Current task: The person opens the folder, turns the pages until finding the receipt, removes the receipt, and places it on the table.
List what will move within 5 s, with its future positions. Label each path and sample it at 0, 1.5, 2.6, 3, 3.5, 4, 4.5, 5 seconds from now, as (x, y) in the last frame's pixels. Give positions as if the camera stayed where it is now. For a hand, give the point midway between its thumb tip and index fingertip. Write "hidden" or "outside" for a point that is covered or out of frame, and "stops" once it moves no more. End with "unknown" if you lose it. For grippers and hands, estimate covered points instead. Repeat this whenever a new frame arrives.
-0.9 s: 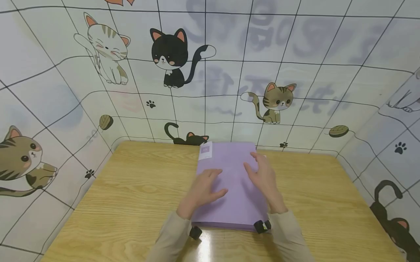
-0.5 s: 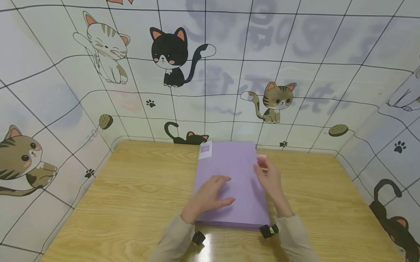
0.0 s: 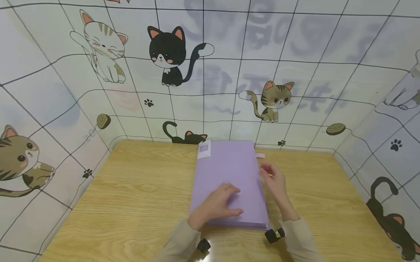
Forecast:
purple folder: (228, 181) (229, 180) (219, 175) (215, 176) (199, 182) (192, 180) stops
left hand: (243, 202) (259, 211) (237, 194) (219, 188) (190, 181) (156, 178) (131, 183) (118, 196)
right hand: (264, 167) (268, 176) (250, 177) (249, 179) stops

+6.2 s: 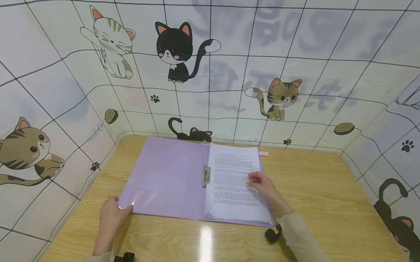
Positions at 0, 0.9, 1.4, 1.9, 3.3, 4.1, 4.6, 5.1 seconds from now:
printed white page: (236, 182) (236, 182) (236, 182) (236, 182) (236, 182) (236, 182) (222, 176) (220, 174)
left hand: (126, 204) (149, 192) (165, 187) (177, 181) stops
right hand: (251, 179) (251, 179) (251, 179) (251, 179) (257, 148) stops

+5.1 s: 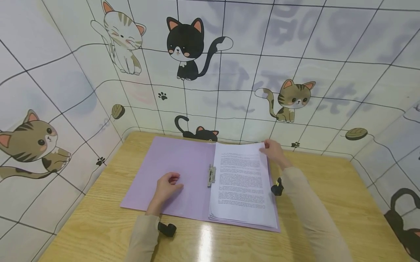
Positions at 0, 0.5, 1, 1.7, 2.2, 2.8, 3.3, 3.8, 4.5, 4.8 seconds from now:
printed white page: (241, 182) (241, 180) (242, 180) (242, 178) (238, 176) (231, 173) (225, 170) (214, 169) (209, 171) (208, 171)
left hand: (183, 182) (183, 182) (183, 182) (183, 182) (184, 182) (184, 180) (194, 180) (205, 185) (211, 187) (204, 187)
right hand: (264, 148) (266, 154) (265, 161) (263, 166) (253, 160) (237, 155) (225, 151) (214, 153) (207, 156) (205, 157)

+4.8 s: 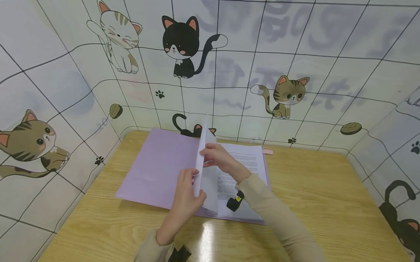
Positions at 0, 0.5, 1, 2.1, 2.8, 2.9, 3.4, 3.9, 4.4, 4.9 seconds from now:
printed white page: (205, 167) (204, 169) (197, 169) (191, 172) stops
left hand: (201, 183) (190, 182) (176, 180) (167, 186) (166, 189) (166, 189) (166, 190) (166, 190) (167, 190) (170, 190)
right hand: (203, 154) (199, 155) (209, 153) (242, 148) (259, 142) (260, 141) (263, 141) (264, 142) (262, 142) (261, 146)

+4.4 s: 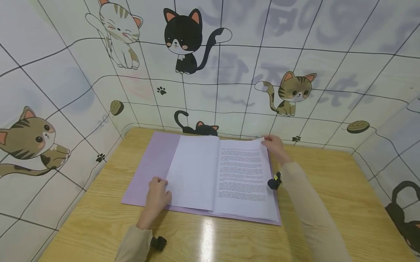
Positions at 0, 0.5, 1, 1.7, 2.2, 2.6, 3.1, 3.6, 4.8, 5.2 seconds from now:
printed white page: (244, 178) (244, 175) (245, 173) (242, 171) (241, 170) (239, 169) (235, 167) (230, 165) (215, 166) (211, 166)
left hand: (169, 189) (172, 189) (174, 189) (174, 189) (174, 189) (174, 189) (174, 190) (178, 190) (208, 193) (209, 186)
right hand: (266, 140) (265, 144) (261, 150) (258, 154) (255, 159) (252, 159) (242, 155) (232, 148) (213, 148) (210, 149)

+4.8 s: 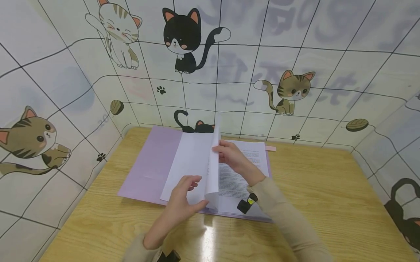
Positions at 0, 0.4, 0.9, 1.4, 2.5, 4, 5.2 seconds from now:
printed white page: (214, 164) (211, 165) (209, 166) (204, 166) (195, 168) stops
left hand: (207, 191) (209, 184) (201, 181) (187, 179) (169, 184) (169, 192) (172, 192)
right hand: (213, 147) (209, 148) (206, 151) (209, 151) (232, 150) (264, 139) (266, 140)

